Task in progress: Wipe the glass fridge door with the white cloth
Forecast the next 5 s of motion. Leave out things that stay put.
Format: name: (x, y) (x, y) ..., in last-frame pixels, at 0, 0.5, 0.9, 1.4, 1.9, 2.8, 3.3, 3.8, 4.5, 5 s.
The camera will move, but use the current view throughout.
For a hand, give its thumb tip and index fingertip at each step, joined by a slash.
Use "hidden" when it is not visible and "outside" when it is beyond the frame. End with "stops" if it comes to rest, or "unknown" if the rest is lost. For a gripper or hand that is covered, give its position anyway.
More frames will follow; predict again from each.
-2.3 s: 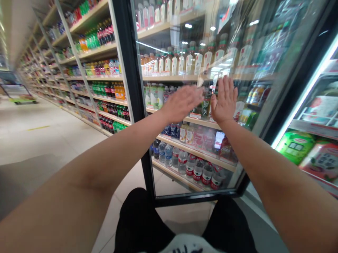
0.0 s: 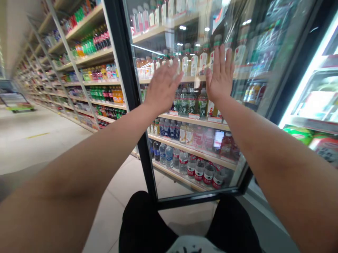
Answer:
white cloth: hidden (179, 35) (184, 49) (190, 57) (207, 37) (186, 43) (187, 43) (209, 42) (212, 45) (213, 49)
left hand: (173, 87)/(184, 75) (185, 49)/outside (176, 67)/(176, 31) (183, 77)/(175, 40) (181, 78)/(182, 41) (179, 73)/(178, 44) (180, 73)/(182, 45) (178, 75)/(177, 45) (178, 74)/(175, 46) (179, 72)/(178, 46)
right hand: (210, 70)/(215, 51) (178, 81)/(170, 49) (186, 79)/(174, 70) (188, 69)/(184, 61) (202, 55)/(192, 31) (188, 66)/(177, 50) (190, 56)/(178, 31) (211, 56)/(206, 24) (215, 59)/(213, 28) (216, 61)/(213, 31)

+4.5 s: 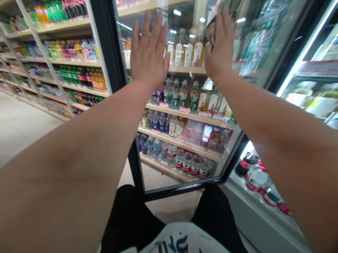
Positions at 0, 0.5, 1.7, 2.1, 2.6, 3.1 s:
white cloth: (211, 31) (211, 36) (229, 29) (197, 23) (182, 33) (200, 37)
left hand: (173, 57)/(171, 22) (174, 55)/(174, 23) (169, 62)/(167, 24) stops
right hand: (212, 48)/(214, 10) (213, 51)/(213, 15) (226, 43)/(233, 15) (201, 39)/(196, 4) (186, 51)/(176, 30) (200, 40)/(199, 20)

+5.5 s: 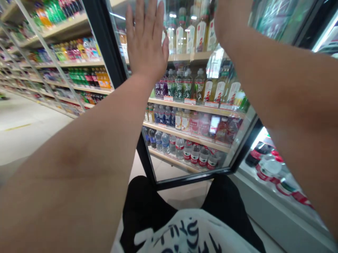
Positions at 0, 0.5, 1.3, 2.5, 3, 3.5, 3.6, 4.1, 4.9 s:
white cloth: hidden (203, 17) (219, 30) hidden hidden (255, 33) (231, 37) (214, 28) outside
right hand: (216, 8)/outside (209, 43)/(202, 16) (226, 37)/(223, 4) unknown

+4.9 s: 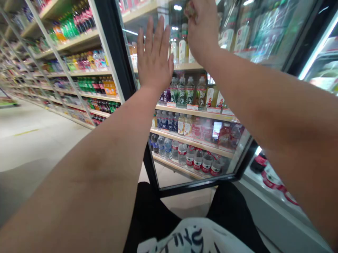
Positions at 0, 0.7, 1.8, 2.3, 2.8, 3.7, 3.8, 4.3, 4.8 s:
white cloth: (191, 11) (178, 49) (168, 49) hidden hidden hidden hidden hidden hidden
left hand: (173, 58)/(170, 23) (179, 73)/(179, 39) (176, 58)/(176, 38) (183, 76)/(190, 63) (185, 69)/(192, 64) (173, 64)/(184, 48) (175, 71)/(187, 59) (183, 81)/(190, 77) (177, 77)/(188, 72)
right hand: (195, 31)/outside (217, 40)/(225, 16) (218, 47)/(223, 23) (218, 50)/(222, 24) (219, 49)/(223, 23) (216, 45)/(224, 24) (216, 45)/(224, 23) (217, 45)/(224, 23) (218, 49)/(224, 25)

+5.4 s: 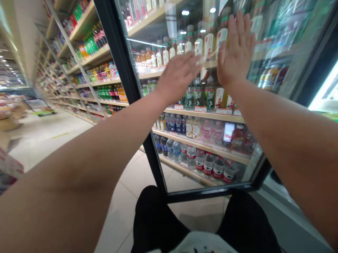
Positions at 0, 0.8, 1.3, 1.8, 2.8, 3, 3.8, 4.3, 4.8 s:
white cloth: hidden hidden hidden hidden hidden hidden (194, 69) (200, 45) (190, 45)
left hand: (192, 78)/(204, 69) (194, 91)/(205, 83) (196, 87)/(208, 80) (186, 69)/(203, 52) (207, 59)/(222, 37) unknown
right hand: (225, 46)/(230, 18) (211, 55)/(206, 26) (211, 57)/(207, 28) (211, 56)/(210, 30) (213, 57)/(214, 23) (196, 76)/(186, 54) (202, 74)/(188, 65) (203, 61)/(195, 38) (196, 66)/(182, 46)

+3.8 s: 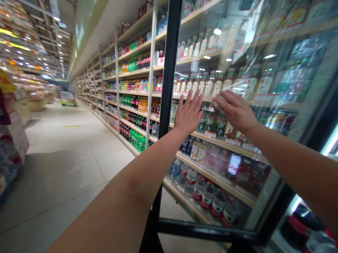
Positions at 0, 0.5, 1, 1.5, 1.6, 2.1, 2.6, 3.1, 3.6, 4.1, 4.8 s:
white cloth: (217, 103) (224, 89) (218, 88) (232, 72) (218, 83) (226, 86) (218, 102) (231, 86) (233, 86) (218, 94) (226, 90)
right hand: (223, 108)/(213, 100) (225, 99)/(222, 84) (219, 101)/(212, 88) (229, 84)/(229, 67) (223, 92)/(219, 76) (228, 97)/(226, 82) (226, 104)/(221, 91) (231, 99)/(228, 84) (231, 98)/(230, 80) (225, 98)/(221, 83) (226, 98)/(225, 84)

